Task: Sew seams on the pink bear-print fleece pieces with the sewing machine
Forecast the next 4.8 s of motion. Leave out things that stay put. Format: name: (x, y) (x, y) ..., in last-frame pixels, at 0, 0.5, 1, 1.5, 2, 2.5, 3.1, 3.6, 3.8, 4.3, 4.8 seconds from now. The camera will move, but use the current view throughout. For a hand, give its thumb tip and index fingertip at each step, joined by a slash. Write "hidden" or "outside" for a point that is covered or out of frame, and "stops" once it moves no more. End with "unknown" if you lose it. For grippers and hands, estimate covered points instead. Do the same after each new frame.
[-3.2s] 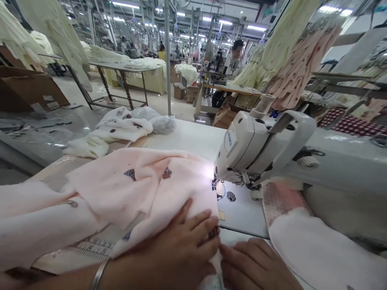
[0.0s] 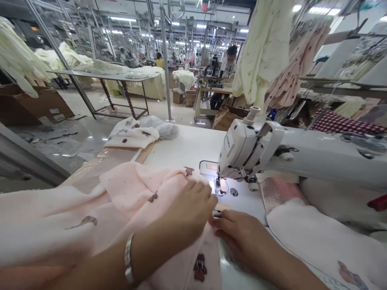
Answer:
large pink bear-print fleece garment: (124, 211) (135, 198) (140, 194) (144, 198) (152, 194) (151, 185) (148, 184) (152, 169) (156, 170) (157, 173) (159, 177)
left hand: (207, 206)/(209, 201) (218, 216)/(220, 197) (219, 208)/(221, 192) (215, 216)/(212, 218) (218, 202)/(221, 202) (216, 185)/(216, 189) (211, 181)/(216, 173) (211, 160)/(217, 159) (208, 169)/(213, 169) (212, 178)/(213, 178) (213, 204)/(215, 200)
right hand: (221, 221)/(211, 219) (238, 189)/(236, 193) (239, 186)/(235, 188) (229, 240)/(222, 232) (222, 240)/(215, 234) (221, 214)/(215, 209) (231, 208)/(221, 205) (234, 198)/(224, 195) (219, 214)/(214, 211) (218, 207)/(212, 208) (225, 223)/(217, 215)

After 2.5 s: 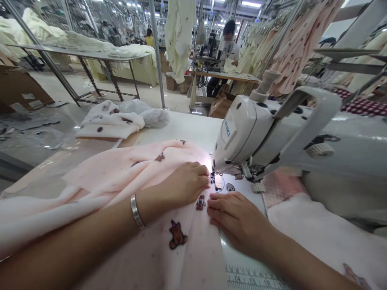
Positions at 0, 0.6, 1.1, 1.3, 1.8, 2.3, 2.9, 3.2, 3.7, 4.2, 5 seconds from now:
large pink bear-print fleece garment: (127, 185) (125, 184) (130, 164) (134, 166) (136, 169) (139, 175) (145, 162) (149, 161) (149, 157) (131, 176) (129, 175)
left hand: (209, 183)/(209, 186) (204, 177)/(210, 167) (204, 152)/(211, 150) (201, 163)/(207, 163) (206, 173)/(206, 173) (205, 205)/(208, 200) (209, 190)/(210, 188) (210, 191)/(206, 198) (211, 177)/(205, 181) (213, 208)/(211, 193) (210, 201)/(208, 187)
right hand: (215, 217)/(208, 212) (227, 209)/(215, 206) (231, 197)/(219, 194) (212, 218)/(206, 215) (211, 210)/(203, 212) (219, 227)/(210, 219) (220, 204)/(210, 200) (238, 178)/(227, 184) (226, 183)/(227, 184) (226, 201)/(217, 198) (212, 212)/(211, 204)

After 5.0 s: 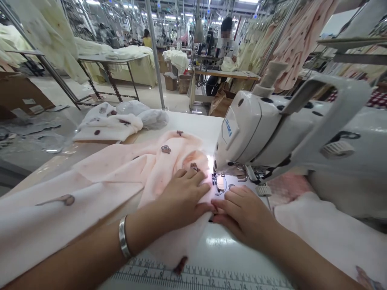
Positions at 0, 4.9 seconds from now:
large pink bear-print fleece garment: (127, 179) outside
smaller pink bear-print fleece panel: (336, 238) (211, 289)
left hand: (212, 204)/(210, 189) (189, 231)/(191, 226)
right hand: (215, 216)/(214, 207) outside/(310, 283)

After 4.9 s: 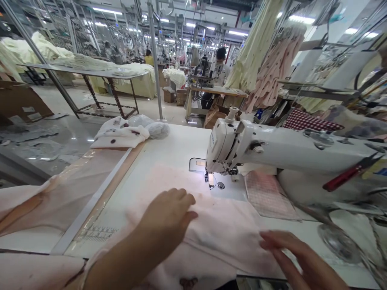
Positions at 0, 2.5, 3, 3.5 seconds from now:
smaller pink bear-print fleece panel: (203, 234) (177, 219) (166, 220) (166, 215)
left hand: (188, 208)/(189, 206) (212, 202)/(209, 184) (214, 245)/(214, 214) (210, 232)/(210, 201)

